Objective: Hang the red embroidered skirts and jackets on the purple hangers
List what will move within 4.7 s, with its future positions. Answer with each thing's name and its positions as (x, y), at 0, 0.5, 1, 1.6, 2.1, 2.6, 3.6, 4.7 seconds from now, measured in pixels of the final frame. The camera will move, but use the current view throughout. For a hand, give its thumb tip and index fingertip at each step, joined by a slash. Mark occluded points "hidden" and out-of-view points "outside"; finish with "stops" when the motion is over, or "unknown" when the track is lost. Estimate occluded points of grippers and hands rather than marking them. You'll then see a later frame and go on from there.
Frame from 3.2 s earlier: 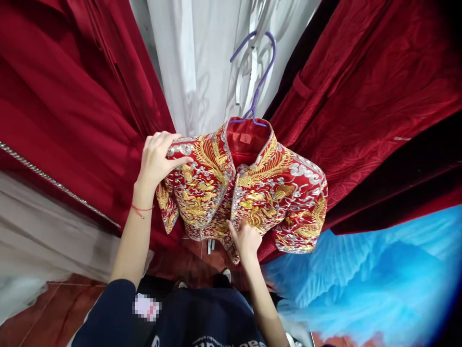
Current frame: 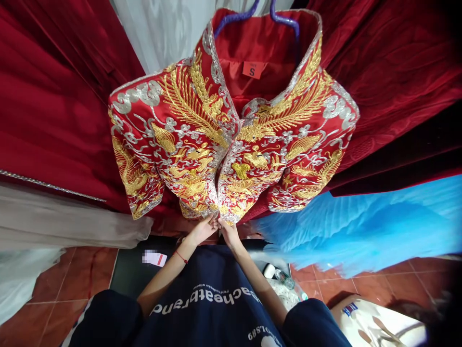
right hand: (219, 219)/(221, 217) (219, 214)/(220, 216) (210, 219)/(210, 224) (214, 216)/(214, 221) (214, 217)/(216, 225) (214, 214)/(213, 223) (214, 218)/(211, 227) (216, 209)/(212, 217)

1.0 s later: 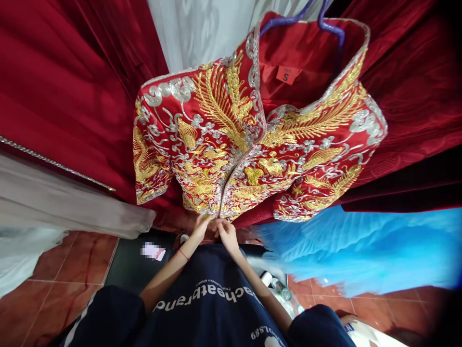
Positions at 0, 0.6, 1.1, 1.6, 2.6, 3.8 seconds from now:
right hand: (215, 220)/(214, 224) (219, 217)/(219, 222) (219, 217)/(220, 225) (220, 215)/(218, 224) (219, 219)/(215, 227) (224, 210)/(219, 218)

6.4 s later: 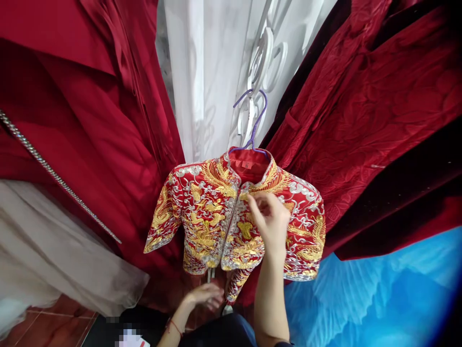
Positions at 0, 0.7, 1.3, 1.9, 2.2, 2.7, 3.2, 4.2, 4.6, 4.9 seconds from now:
left hand: (225, 289)/(222, 288) (186, 167)/(181, 165) (176, 179)/(174, 178) (167, 205)/(165, 205) (154, 217)/(150, 212) (166, 201)/(156, 185) (187, 167)/(183, 165) (227, 182)/(222, 162) (231, 167)/(217, 170) (240, 185)/(219, 162)
right hand: (250, 197)/(252, 201) (295, 182)/(293, 183) (304, 200)/(305, 197) (291, 236)/(294, 234) (305, 245)/(307, 254) (298, 212)/(323, 197) (302, 183)/(300, 189) (244, 201)/(242, 202) (241, 191)/(237, 198) (240, 192)/(237, 200)

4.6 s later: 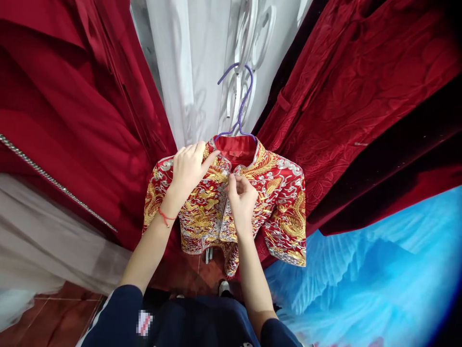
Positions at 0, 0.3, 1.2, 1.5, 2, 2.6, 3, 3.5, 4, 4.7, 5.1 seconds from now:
red and gold embroidered jacket: (225, 202) (227, 203) (228, 200) (229, 198) (228, 196) (228, 196) (229, 197) (229, 198) (230, 197) (238, 199) (245, 200)
left hand: (220, 151)/(207, 155) (230, 169)/(209, 148) (222, 153)/(210, 144) (218, 152)/(211, 143) (220, 205)/(203, 189) (220, 216)/(216, 224) (216, 237)/(213, 247) (204, 236)/(203, 237) (218, 217)/(194, 205) (168, 167)/(154, 151) (146, 145)/(148, 136)
right hand: (232, 175)/(228, 182) (231, 176)/(228, 184) (228, 188)/(227, 200) (225, 210)/(226, 223) (223, 221)/(221, 229) (215, 240)/(218, 249) (213, 242)/(213, 249) (219, 238)/(217, 245) (224, 234)/(224, 237) (259, 184)/(295, 166) (293, 170)/(290, 161)

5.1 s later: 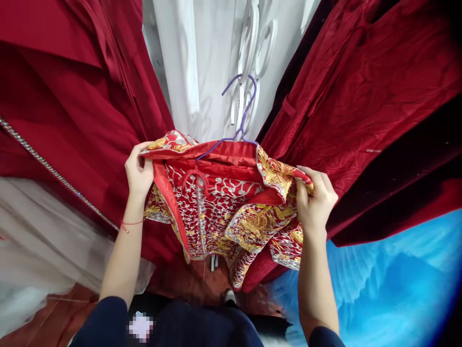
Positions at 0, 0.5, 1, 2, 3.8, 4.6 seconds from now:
red and gold embroidered jacket: (249, 207) (266, 221) (280, 230) (226, 294) (275, 305) (252, 268)
left hand: (152, 153)/(154, 144) (170, 152)/(179, 155) (182, 170)/(171, 168) (177, 173)/(170, 166) (195, 270)/(199, 261) (210, 228)/(202, 217)
right hand: (298, 176)/(295, 167) (302, 174)/(297, 171) (335, 190)/(336, 192) (248, 266)/(249, 278) unknown

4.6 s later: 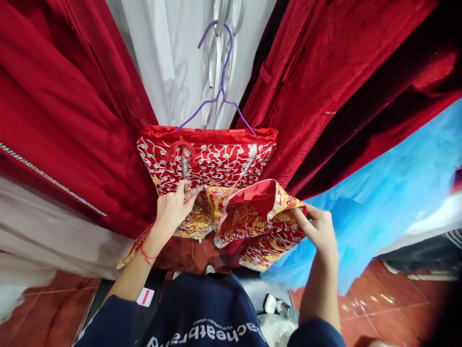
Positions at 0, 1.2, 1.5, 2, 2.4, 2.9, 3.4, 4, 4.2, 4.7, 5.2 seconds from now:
red and gold embroidered jacket: (235, 220) outside hidden hidden outside hidden outside outside outside outside outside
left hand: (196, 193)/(187, 185) outside unknown
right hand: (289, 205)/(291, 213) outside outside unknown

